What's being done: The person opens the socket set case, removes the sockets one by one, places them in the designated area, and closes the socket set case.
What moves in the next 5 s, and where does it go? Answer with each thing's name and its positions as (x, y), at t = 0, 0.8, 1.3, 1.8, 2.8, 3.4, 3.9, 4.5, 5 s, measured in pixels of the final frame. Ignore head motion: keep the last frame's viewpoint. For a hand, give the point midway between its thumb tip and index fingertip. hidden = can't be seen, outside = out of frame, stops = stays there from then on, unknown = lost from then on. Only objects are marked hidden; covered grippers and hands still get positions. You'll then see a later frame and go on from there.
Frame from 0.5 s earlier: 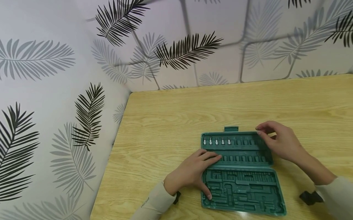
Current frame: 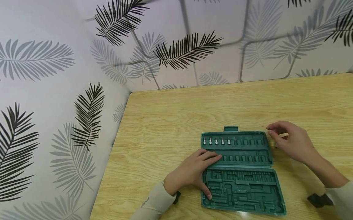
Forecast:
right hand: (262, 129) (275, 130) (280, 132) (283, 133) (285, 135) (286, 135) (285, 134) (282, 131) (270, 127)

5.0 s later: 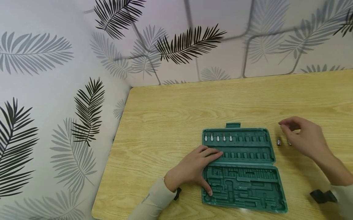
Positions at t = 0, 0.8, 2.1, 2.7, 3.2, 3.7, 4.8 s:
right hand: (273, 125) (259, 122) (235, 128) (228, 130) (227, 132) (226, 133) (224, 134)

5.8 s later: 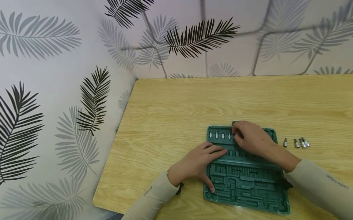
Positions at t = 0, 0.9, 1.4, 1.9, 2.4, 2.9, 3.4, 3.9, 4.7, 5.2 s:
small chrome bit socket: (236, 136) (235, 134) (235, 136) (236, 135) (246, 128) (256, 128) (266, 128) (278, 128) (293, 129) (302, 131)
right hand: (230, 133) (231, 132) (231, 134) (232, 134) (242, 128) (250, 128) (261, 128) (272, 129) (285, 129) (293, 131)

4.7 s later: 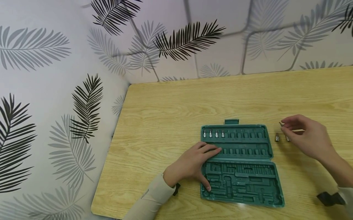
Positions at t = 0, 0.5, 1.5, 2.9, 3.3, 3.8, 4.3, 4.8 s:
small chrome bit socket: (281, 123) (290, 124) (299, 129) (299, 134) stops
right hand: (275, 124) (283, 125) (290, 128) (293, 128) (287, 124) (268, 120) (257, 120) (241, 120)

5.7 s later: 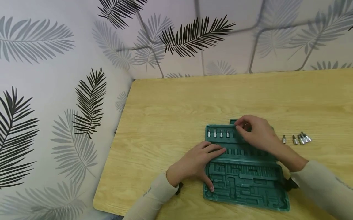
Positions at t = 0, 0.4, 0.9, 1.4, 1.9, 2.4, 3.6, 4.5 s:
small chrome bit socket: (228, 134) (228, 134) (228, 134) (228, 134) (228, 135) (228, 135) (229, 132) (236, 132)
right hand: (232, 125) (229, 127) (226, 129) (225, 130) (224, 130) (224, 130) (225, 127) (232, 127)

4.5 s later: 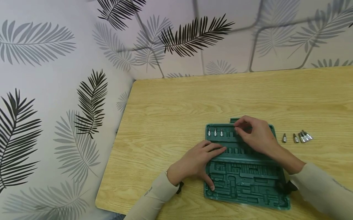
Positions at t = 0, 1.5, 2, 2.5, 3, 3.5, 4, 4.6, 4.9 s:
small chrome bit socket: (236, 131) hidden hidden hidden hidden (277, 128) (289, 129) (303, 129) (309, 130)
right hand: (231, 126) (249, 127) (253, 127) (258, 128) (264, 128) (271, 127) (282, 125) (295, 122) (302, 123)

